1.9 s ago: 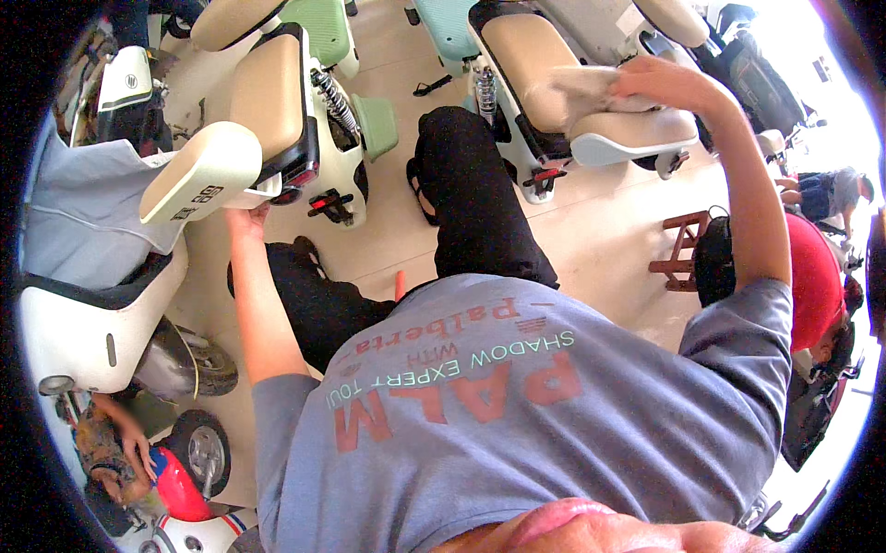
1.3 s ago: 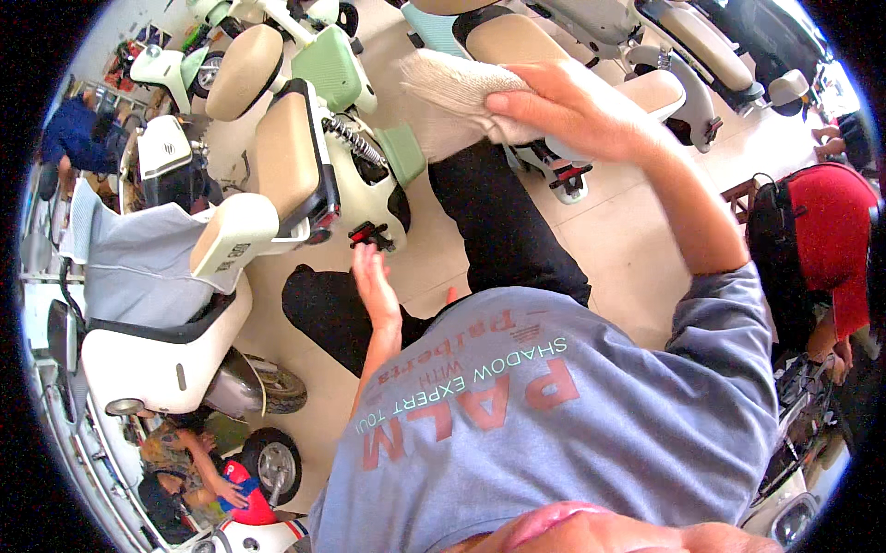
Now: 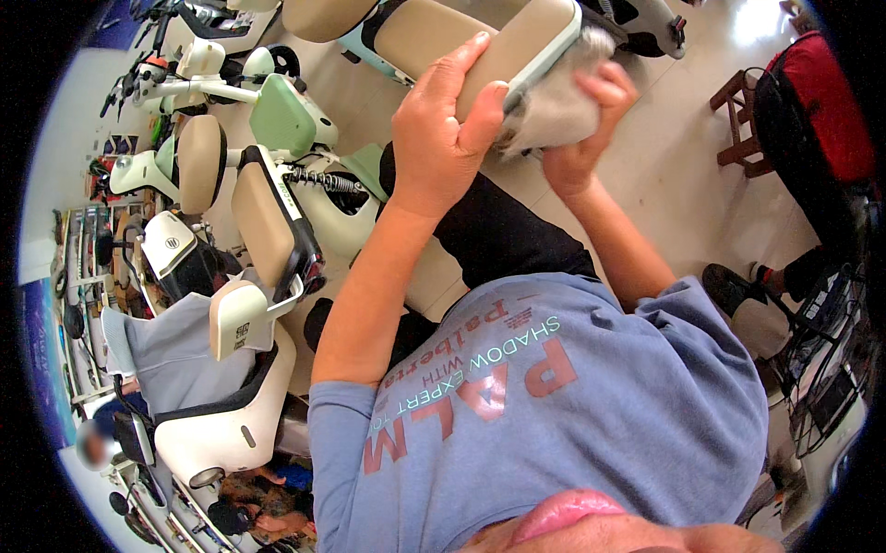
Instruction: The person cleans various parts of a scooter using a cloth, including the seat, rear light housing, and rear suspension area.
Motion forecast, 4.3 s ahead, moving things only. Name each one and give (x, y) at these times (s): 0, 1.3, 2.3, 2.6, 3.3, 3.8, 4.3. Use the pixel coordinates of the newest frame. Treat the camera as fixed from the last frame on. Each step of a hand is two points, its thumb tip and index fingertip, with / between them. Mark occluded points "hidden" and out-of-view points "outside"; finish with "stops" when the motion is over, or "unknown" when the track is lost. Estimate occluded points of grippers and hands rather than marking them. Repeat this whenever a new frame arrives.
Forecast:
grey-beige cleaning cloth: (556, 104) (554, 127) (537, 134) (527, 144) (512, 167) (578, 163) hidden
left hand: (503, 88)/(482, 45) (509, 89)/(481, 47) (510, 86)/(478, 41) (512, 87)/(482, 39) (519, 89)/(483, 37) (467, 177)/(450, 130) (396, 270)/(391, 256)
right hand: (561, 104)/(576, 77) (551, 146)/(554, 132) (544, 120)/(529, 114) (533, 121)/(521, 114) (508, 144)/(494, 140) (574, 148)/(564, 150) (554, 198)/(559, 189)

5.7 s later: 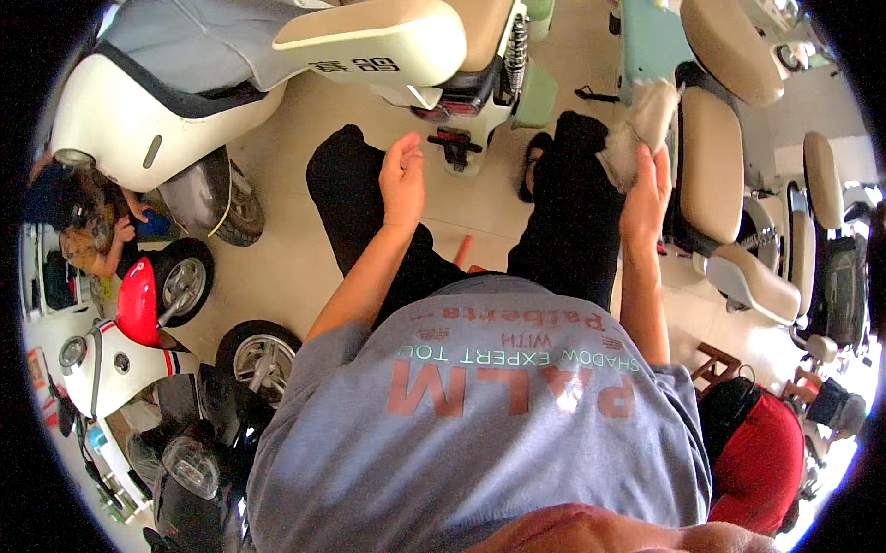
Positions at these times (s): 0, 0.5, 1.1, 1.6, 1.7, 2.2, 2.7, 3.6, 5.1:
grey-beige cleaning cloth: (640, 127) (484, 22) outside (410, 6) (401, 13) (434, 14) (413, 95) (426, 103) (422, 34)
left hand: (417, 153)/(415, 136) (379, 47)/(385, 38) (406, 37)/(414, 29) (372, 18)/(396, 14) (390, 21)/(399, 10) outside (418, 31)/(438, 30) (405, 81)/(415, 74) (399, 25)/(406, 30)
right hand: (645, 147)/(642, 127) (488, 75)/(476, 42) outside (374, 35)/(375, 32) (391, 11)/(391, 2) outside outside (478, 0)/outside outside

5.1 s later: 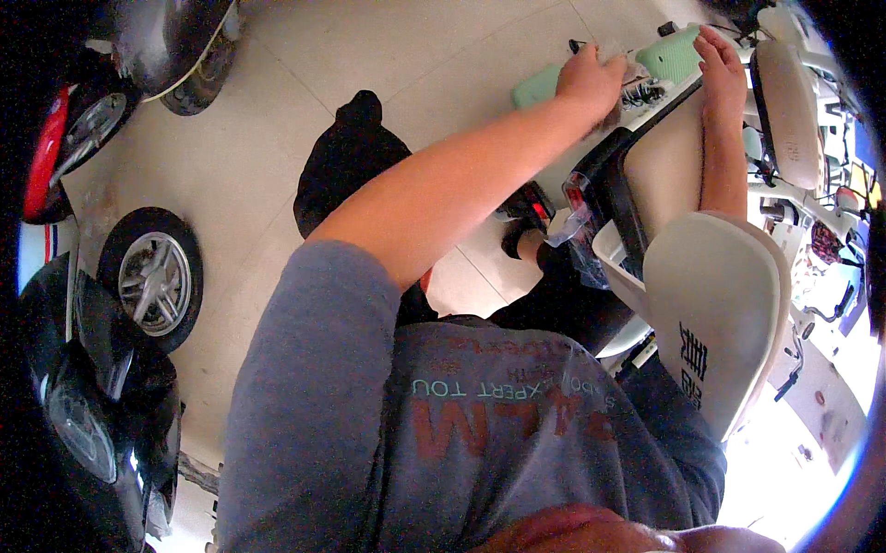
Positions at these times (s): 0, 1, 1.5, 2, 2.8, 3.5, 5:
grey-beige cleaning cloth: (619, 86) (656, 124) (700, 116) (686, 139) (569, 105) (566, 124) (509, 150)
left hand: (617, 56)/(603, 54) (662, 106)/(652, 96) (687, 129)/(686, 116) (672, 149)/(680, 129) (580, 111)/(571, 113) (571, 157)/(564, 144) (501, 166)/(503, 156)
right hand: (703, 40)/(701, 30) (739, 68)/(742, 56) (742, 70)/(744, 59) (737, 60)/(735, 49) (726, 50)/(722, 41) (722, 46)/(718, 36) (731, 54)/(724, 39)

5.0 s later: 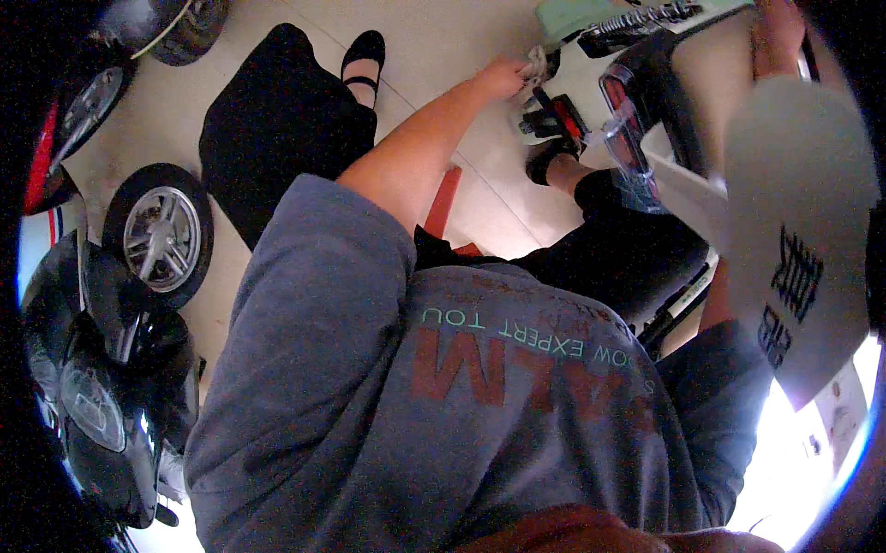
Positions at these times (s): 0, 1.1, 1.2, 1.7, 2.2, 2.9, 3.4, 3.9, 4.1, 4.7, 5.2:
grey-beige cleaning cloth: (533, 69) (523, 174) (507, 179) (490, 178) (604, 125) (606, 105) (520, 115) (456, 152) (465, 132) (460, 130) (549, 125)
left hand: (524, 85)/(526, 76) (518, 166)/(524, 162) (519, 166)/(525, 164) (516, 172)/(495, 161) (540, 1)/outside (592, 8)/(579, 4) outside outside (584, 2)/outside (571, 7)/(574, 22) (573, 7)/(567, 36)

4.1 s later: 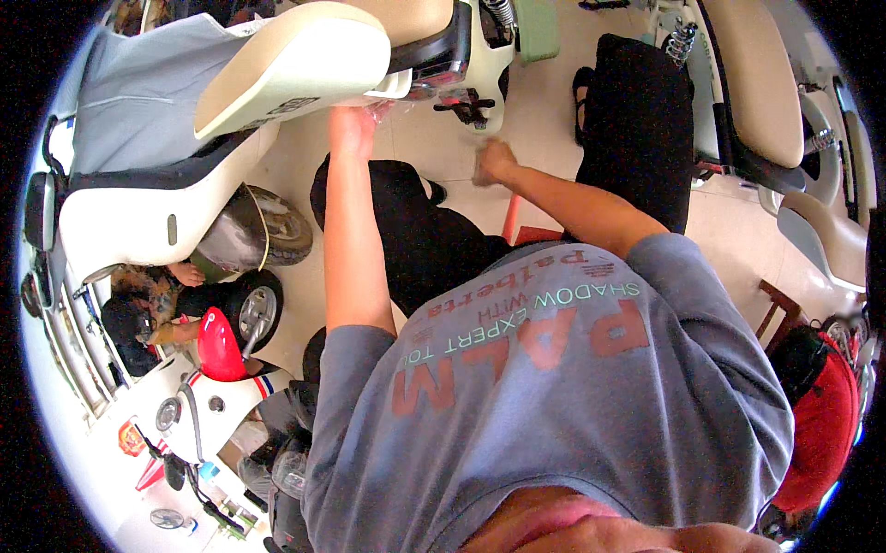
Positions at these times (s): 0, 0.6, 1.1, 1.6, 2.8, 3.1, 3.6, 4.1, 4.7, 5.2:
grey-beige cleaning cloth: (483, 166) (463, 170) (450, 120) (472, 105) outside outside outside stops
left hand: (348, 79)/(362, 71) (356, 83)/(378, 77) (360, 79)/(384, 86) (373, 82)/(389, 89) (634, 95)/(683, 71) (719, 105)/(734, 88) (721, 114)/(734, 112) (694, 114)/(708, 126) (684, 111)/(691, 134) (689, 106)/(693, 138)
right hand: (480, 172)/(484, 167) (460, 162)/(462, 159) (478, 125)/(454, 111) (485, 123)/(472, 108) outside outside outside stops

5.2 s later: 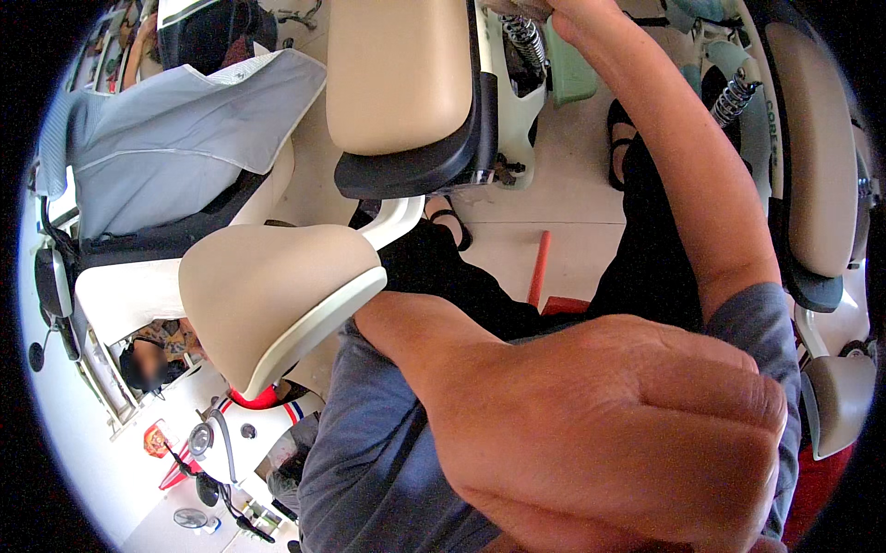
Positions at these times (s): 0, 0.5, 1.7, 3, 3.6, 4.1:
grey-beige cleaning cloth: (518, 6) outside stops
left hand: outside/(668, 541) outside (711, 548)/(719, 499) outside outside outside

